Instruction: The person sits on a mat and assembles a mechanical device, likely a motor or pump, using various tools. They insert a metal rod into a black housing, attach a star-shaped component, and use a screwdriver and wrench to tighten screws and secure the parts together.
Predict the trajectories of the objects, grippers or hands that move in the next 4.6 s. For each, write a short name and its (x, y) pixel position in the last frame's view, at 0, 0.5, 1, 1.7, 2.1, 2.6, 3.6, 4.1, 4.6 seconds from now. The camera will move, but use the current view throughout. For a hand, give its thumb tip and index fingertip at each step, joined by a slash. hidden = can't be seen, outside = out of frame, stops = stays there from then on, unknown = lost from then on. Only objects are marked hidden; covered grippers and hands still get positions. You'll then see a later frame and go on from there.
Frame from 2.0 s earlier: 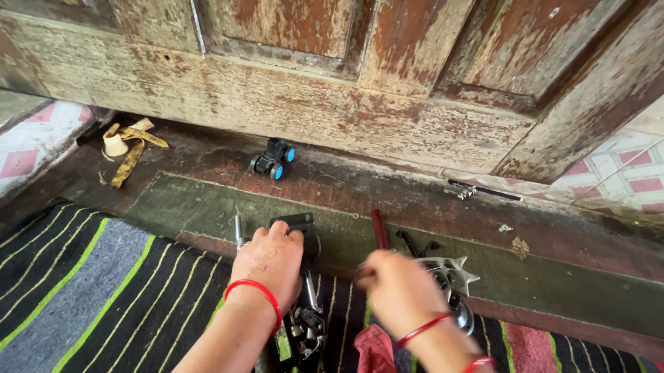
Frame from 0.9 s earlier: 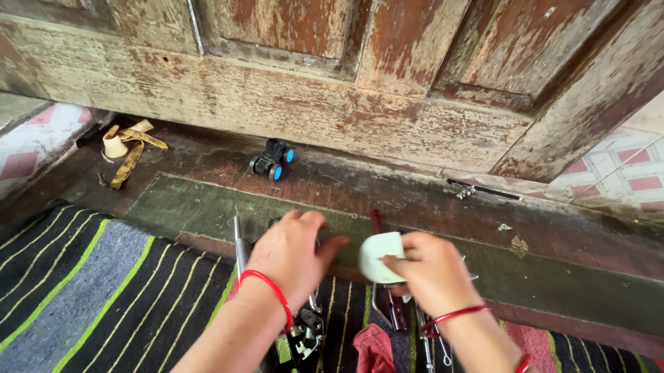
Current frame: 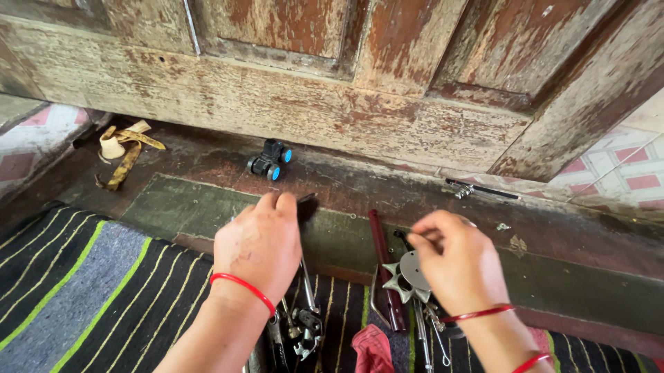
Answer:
black plate with holes: (305, 205) (357, 295) (337, 264) (380, 237) (399, 237) (425, 238) stops
flat black ridged disc: (308, 212) (358, 249) (381, 235) (412, 215) (418, 214) stops
left hand: (288, 220)/(284, 216) (344, 235)/(325, 245) (320, 251)/(319, 238) (331, 249)/(333, 236) (307, 328)/(318, 307) (311, 310)/(320, 293) (306, 331)/(296, 312) (337, 299)/(319, 286) (327, 254)/(313, 267)
right hand: (412, 238)/(418, 231) (376, 257)/(377, 249) (454, 240)/(448, 231) (410, 246)/(410, 224) (432, 267)/(424, 260) (375, 269)/(380, 264) (412, 260)/(410, 257) (352, 254)/(346, 251) (350, 288)/(330, 261)

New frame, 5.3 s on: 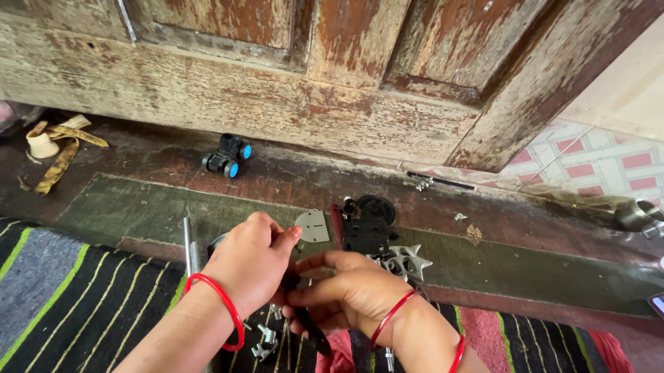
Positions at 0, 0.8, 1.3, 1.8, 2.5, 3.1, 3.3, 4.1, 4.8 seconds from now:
round black cover with metallic inside: (216, 246) (216, 246) (216, 246) (216, 246) (320, 244) (377, 243) (386, 259) (353, 265) (315, 273)
short steel rod: (250, 239) (250, 239) (250, 239) (250, 239) (250, 239) (262, 280) (257, 259) (331, 220) (377, 246)
black metal lever: (305, 316) (394, 248) (413, 279) hidden hidden hidden hidden hidden hidden
thin metal linkage with knob: hidden (294, 235) (300, 243) (375, 246) (369, 248) (360, 242) stops
left hand: (296, 230)/(271, 239) (291, 218)/(277, 243) (290, 227)/(300, 231) (261, 290)/(238, 249) (227, 253)/(228, 257) (266, 250)/(258, 238) (273, 277)/(243, 269) (332, 251)/(332, 235) (299, 308)/(263, 306)
right hand: (300, 297)/(294, 275) (389, 263)/(399, 240) (312, 261)/(308, 262) (397, 252)/(407, 254) (386, 245)/(401, 248) (385, 238)/(396, 225) (393, 256)/(405, 243) (338, 231)/(325, 237) (376, 275)/(396, 259)

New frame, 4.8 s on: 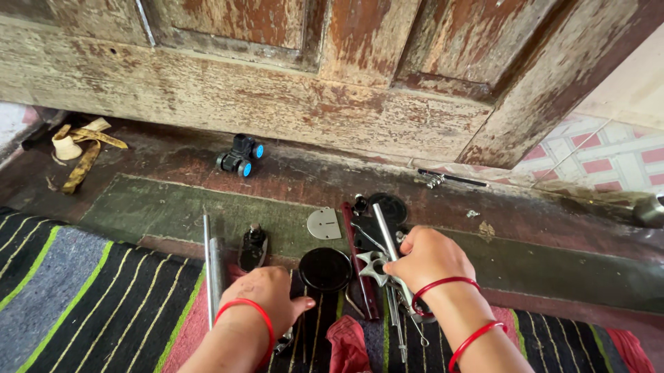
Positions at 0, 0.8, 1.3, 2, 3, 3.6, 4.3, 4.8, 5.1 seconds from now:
short steel rod: (388, 240) (344, 289) (327, 305) (327, 305) (327, 305) (327, 305) (327, 305) (327, 305) (298, 279)
thick gray metal pipe: (218, 278) (218, 278) (218, 278) (218, 278) (218, 278) (218, 278) (218, 278) (224, 327) (227, 350)
small silver metal clamp: (283, 340) (283, 340) (283, 340) (283, 340) (332, 257) (342, 262) (374, 250) (394, 243) (404, 239)
left hand: (311, 302)/(276, 300) (333, 240)/(322, 251) (286, 316)/(281, 308) (336, 279)/(325, 260) (332, 258)/(321, 234) (344, 278)/(329, 235) (252, 277)/(251, 265) (239, 277)/(219, 245) (222, 274)/(204, 254)
right hand: (387, 270)/(407, 254) (336, 265)/(333, 255) (387, 277)/(397, 267) (355, 248)/(359, 252) (339, 251)/(333, 254) (352, 258)/(348, 254) (404, 249)/(398, 250) (346, 256)/(352, 257) (304, 324)/(319, 303)

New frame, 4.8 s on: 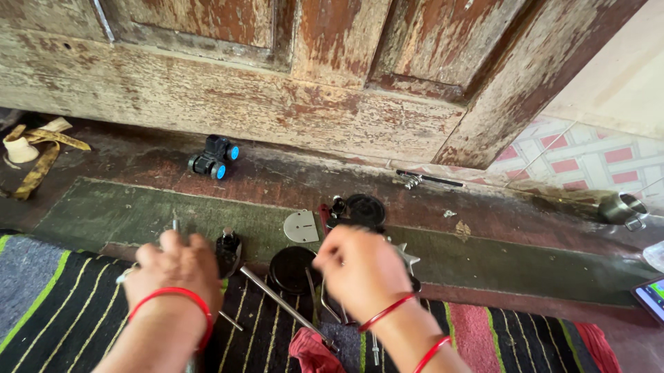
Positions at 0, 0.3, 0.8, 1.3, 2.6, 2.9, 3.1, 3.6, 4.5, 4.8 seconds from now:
short steel rod: (286, 307) (262, 286) (266, 285) (341, 244) (335, 276) (342, 259) (342, 259) (342, 259) hidden hidden
thick gray metal pipe: (187, 339) (189, 363) (187, 359) (290, 311) (305, 295) stops
long flat silver strip: (176, 225) (176, 225) (176, 225) (176, 225) (190, 238) (216, 277) (282, 273) (333, 276) (498, 273) (509, 265)
left hand: (208, 284)/(188, 251) (191, 281)/(172, 261) (201, 281)/(175, 268) (298, 285)/(265, 281) (207, 276)/(178, 264) (234, 268)/(202, 266) (272, 255)/(256, 255) (259, 297)/(236, 266) (397, 258)/(385, 237) (475, 304)/(486, 262)
right hand: (319, 260)/(326, 261) (276, 332)/(292, 309) (300, 330)/(300, 299) (345, 276)/(354, 276) (339, 289)/(334, 288) (320, 281)/(319, 281) (280, 287)/(280, 291) (317, 301)/(335, 292) (454, 286)/(457, 280) (497, 301)/(491, 302)

